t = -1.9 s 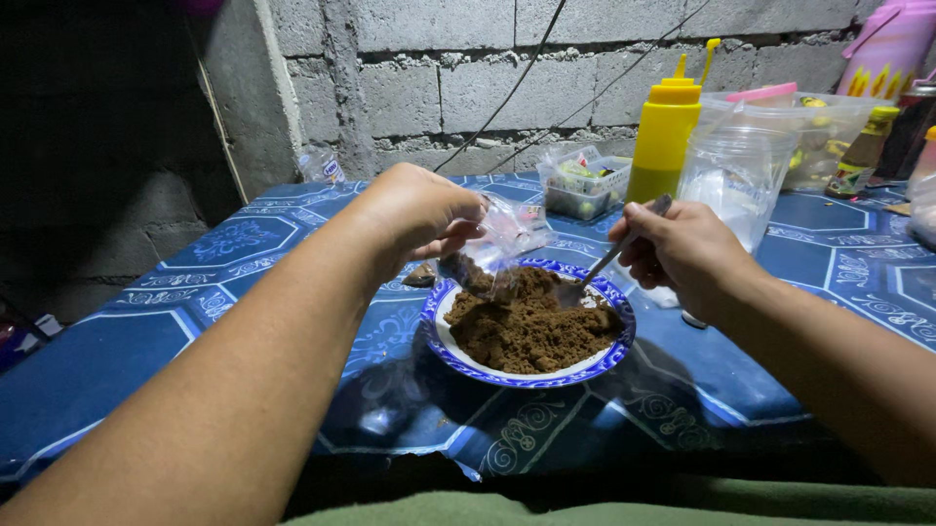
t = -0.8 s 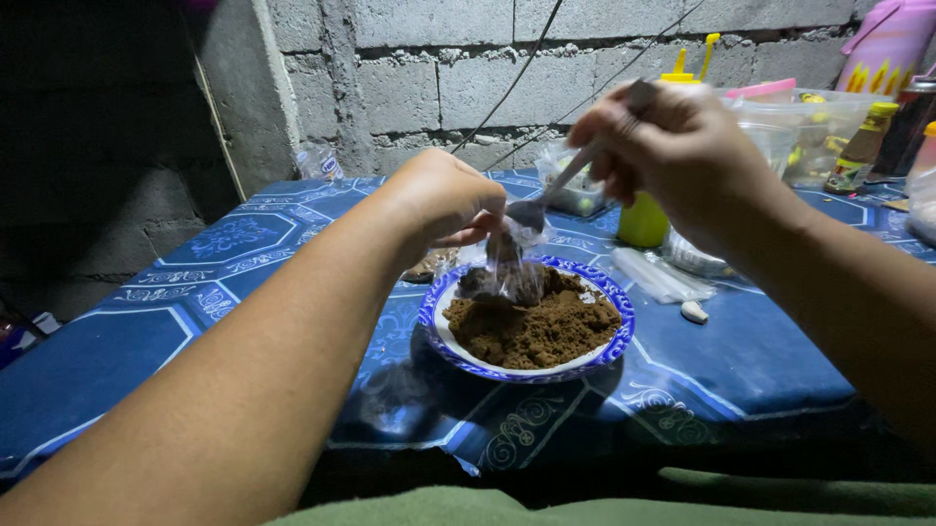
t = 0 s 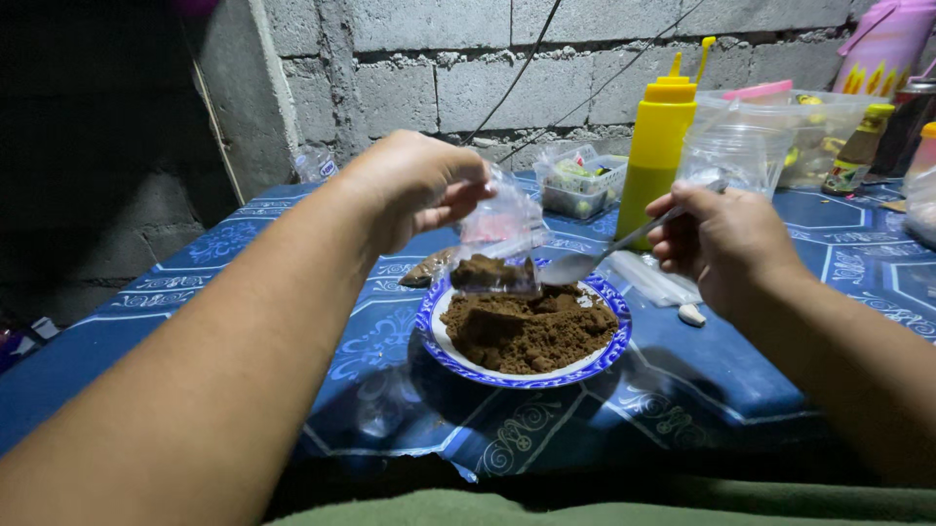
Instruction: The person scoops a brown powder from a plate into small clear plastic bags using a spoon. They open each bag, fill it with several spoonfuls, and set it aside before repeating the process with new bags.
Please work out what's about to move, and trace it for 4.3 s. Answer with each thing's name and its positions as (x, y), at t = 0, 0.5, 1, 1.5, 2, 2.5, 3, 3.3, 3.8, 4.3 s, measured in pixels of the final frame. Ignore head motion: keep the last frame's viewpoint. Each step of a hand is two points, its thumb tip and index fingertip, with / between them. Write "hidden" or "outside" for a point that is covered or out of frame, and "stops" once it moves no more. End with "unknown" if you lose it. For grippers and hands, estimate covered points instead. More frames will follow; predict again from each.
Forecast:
metal spoon: (622, 243) (608, 289) (622, 291) stops
small clear plastic bag: (494, 241) (420, 200) (394, 247) (392, 248) (384, 249) stops
stack of empty clear plastic bags: (652, 279) (652, 279) (652, 279) (652, 279) (648, 268) (657, 267) (671, 271) (652, 265) (650, 266) (658, 269)
left hand: (485, 178)/(485, 178) (402, 147)/(407, 150) (384, 231)/(391, 227) (402, 233)/(390, 224) (498, 280)/(501, 254) (502, 289)/(504, 273) (502, 286)/(506, 270) stops
right hand: (682, 188)/(661, 215) (658, 255)/(635, 270) (648, 298)/(635, 290) (713, 283)/(705, 272) (664, 295)/(674, 291) (691, 281)/(690, 269) (703, 262)/(708, 261) (667, 294)/(673, 276) (668, 299)/(673, 287) (700, 211)/(703, 218)

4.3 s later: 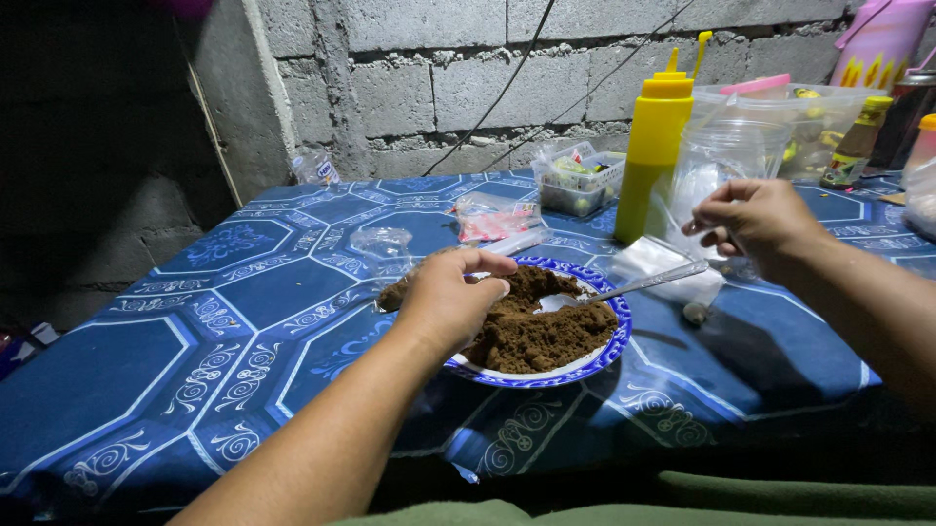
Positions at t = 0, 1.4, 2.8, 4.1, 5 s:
small clear plastic bag: (687, 205) (597, 180) (556, 187) (541, 233) (524, 235)
left hand: (505, 287)/(510, 270) (516, 233)/(524, 228) (504, 157)/(505, 206) (526, 226)/(530, 237) (503, 225)/(481, 215)
right hand: (699, 207)/(702, 214) (690, 147)/(674, 152) (558, 188)/(590, 135) (577, 195)/(574, 200) (566, 214)/(554, 200)

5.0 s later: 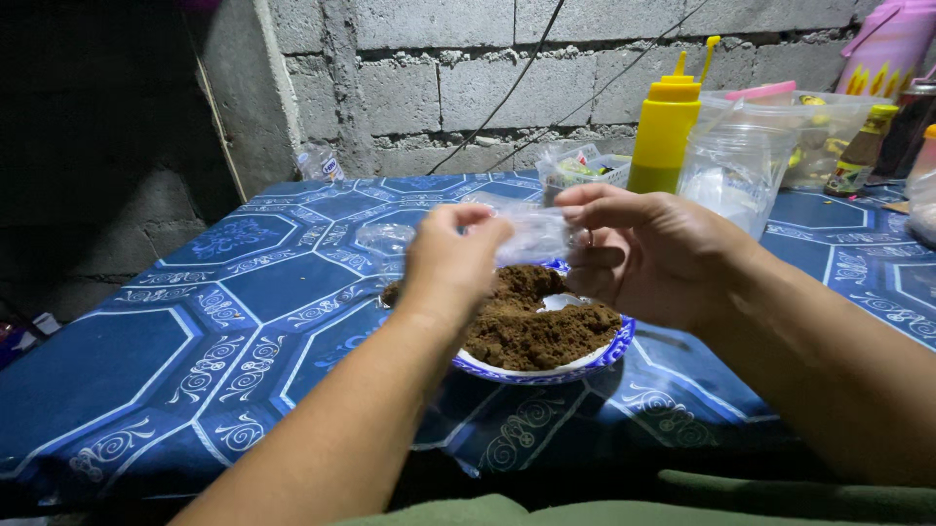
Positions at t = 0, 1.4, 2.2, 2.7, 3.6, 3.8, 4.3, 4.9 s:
metal spoon: (567, 302) hidden hidden hidden (623, 293) (614, 279) (625, 236) (620, 287)
small clear plastic bag: (529, 234) (539, 268) (540, 276) (538, 275) (484, 249) (482, 248) (476, 257) (478, 257)
left hand: (509, 224)/(487, 213) (522, 257)/(521, 238) (534, 257)/(526, 246) (514, 272)/(523, 253) (455, 237)/(464, 216) (456, 234)/(463, 215) (453, 238)/(465, 231) (455, 239)/(462, 224)
right hand: (572, 213)/(561, 200) (566, 286)/(542, 303) (576, 277)/(570, 296) (571, 272)/(547, 282) (691, 271)/(688, 281) (662, 230)/(637, 255) (670, 197)/(655, 217) (666, 247)/(643, 272)

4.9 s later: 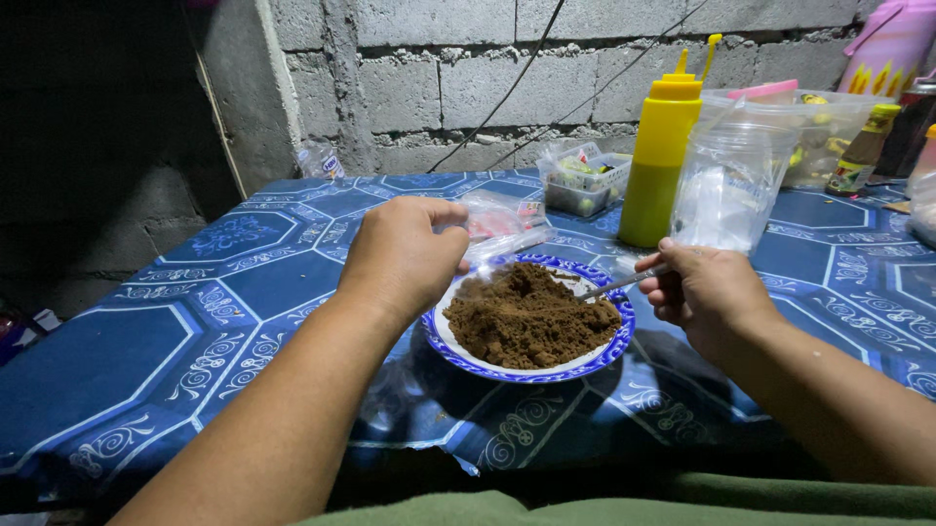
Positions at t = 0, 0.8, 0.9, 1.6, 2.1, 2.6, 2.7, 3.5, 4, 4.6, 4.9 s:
metal spoon: (622, 282) (622, 194) (619, 194) (579, 182) (660, 156) (611, 262) (612, 269) (640, 166) (576, 156) (617, 292) (619, 291)
small clear plastic bag: (480, 251) (505, 257) (513, 257) (525, 249) (512, 246) (505, 246) (502, 248) (514, 249) (526, 244) (525, 217) (545, 208)
left hand: (457, 233)/(464, 218) (489, 244)/(484, 234) (503, 243)/(499, 246) (522, 217)/(519, 219) (498, 210)/(493, 204) (493, 222)/(490, 216) (492, 225)/(487, 217) (516, 223)/(522, 227) (517, 213)/(522, 211) (505, 197)/(492, 189) (525, 185)/(514, 182)
right hand: (668, 242)/(645, 268) (713, 137)/(692, 156) (700, 134)/(689, 151) (593, 147)/(591, 165) (740, 86)/(713, 121) (645, 219)/(634, 240) (644, 219)/(628, 249) (728, 98)/(722, 118) (634, 113)/(618, 124) (675, 254)/(669, 269) (608, 226)/(609, 204)

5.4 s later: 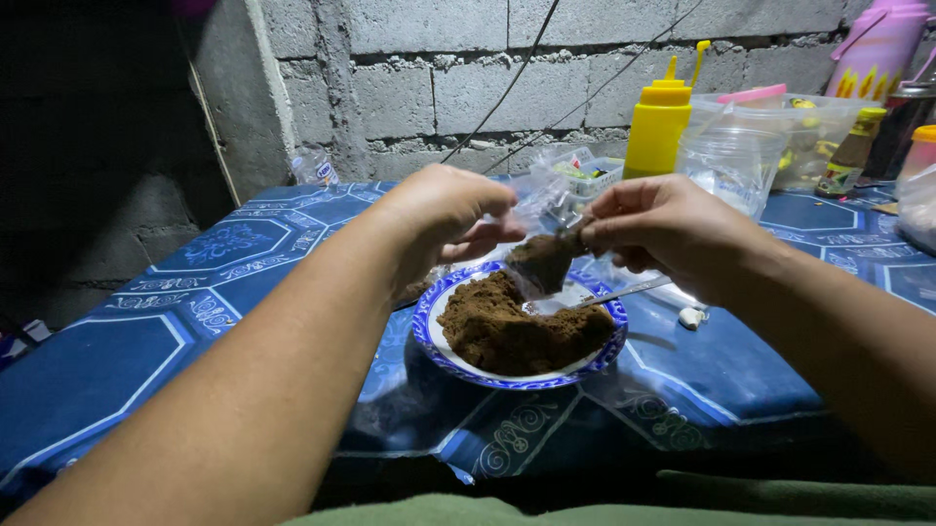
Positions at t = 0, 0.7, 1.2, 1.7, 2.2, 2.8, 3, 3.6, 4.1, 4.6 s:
metal spoon: (611, 295) (611, 295) (608, 252) (609, 267) (645, 167) (573, 151) (592, 112) (623, 278) (609, 295) (614, 289)
small clear plastic bag: (546, 237) (506, 210) (500, 244) (485, 243) (482, 244) (505, 255) (504, 249) (495, 224) (411, 209) (393, 269)
left hand: (511, 213)/(512, 209) (496, 167)/(506, 165) (486, 201)/(489, 203) (471, 201)/(479, 201) (479, 204)/(487, 206) (515, 206)/(517, 205) (506, 204)/(511, 204) (477, 175)/(469, 170) (398, 168)/(397, 163) (382, 253)/(381, 252)
right hand: (587, 233)/(584, 230) (672, 259)/(677, 268) (648, 199)/(630, 226) (653, 215)/(630, 243) (747, 108)/(714, 130) (604, 87)/(587, 119) (694, 45)/(664, 66) (687, 233)/(670, 249) (678, 262)/(673, 272) (695, 260)/(682, 269)

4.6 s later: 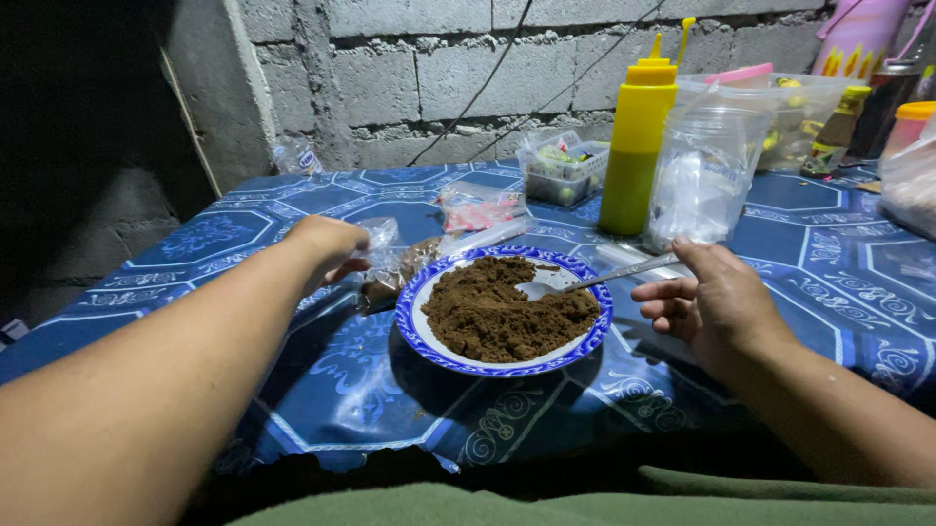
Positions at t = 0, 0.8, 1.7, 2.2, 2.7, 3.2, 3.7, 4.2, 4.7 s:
small clear plastic bag: (380, 260) (374, 252) (388, 249) (372, 238) stops
stack of empty clear plastic bags: (638, 264) (638, 264) (633, 265) (634, 267) (661, 248) (657, 248) (630, 269) stops
left hand: (368, 245)/(368, 243) (363, 247)/(370, 224) (397, 217)/(366, 196) (463, 245)/(462, 235) (465, 254)/(464, 245) (465, 256)/(464, 244) (474, 261)/(474, 248) stops
right hand: (682, 245)/(670, 255) (675, 246)/(661, 257) (661, 283)/(670, 267) (661, 288)/(668, 270) (692, 243)/(693, 242) (681, 230)/(680, 242) (642, 292)/(649, 269) (659, 276)/(657, 280) (664, 280)/(667, 278)

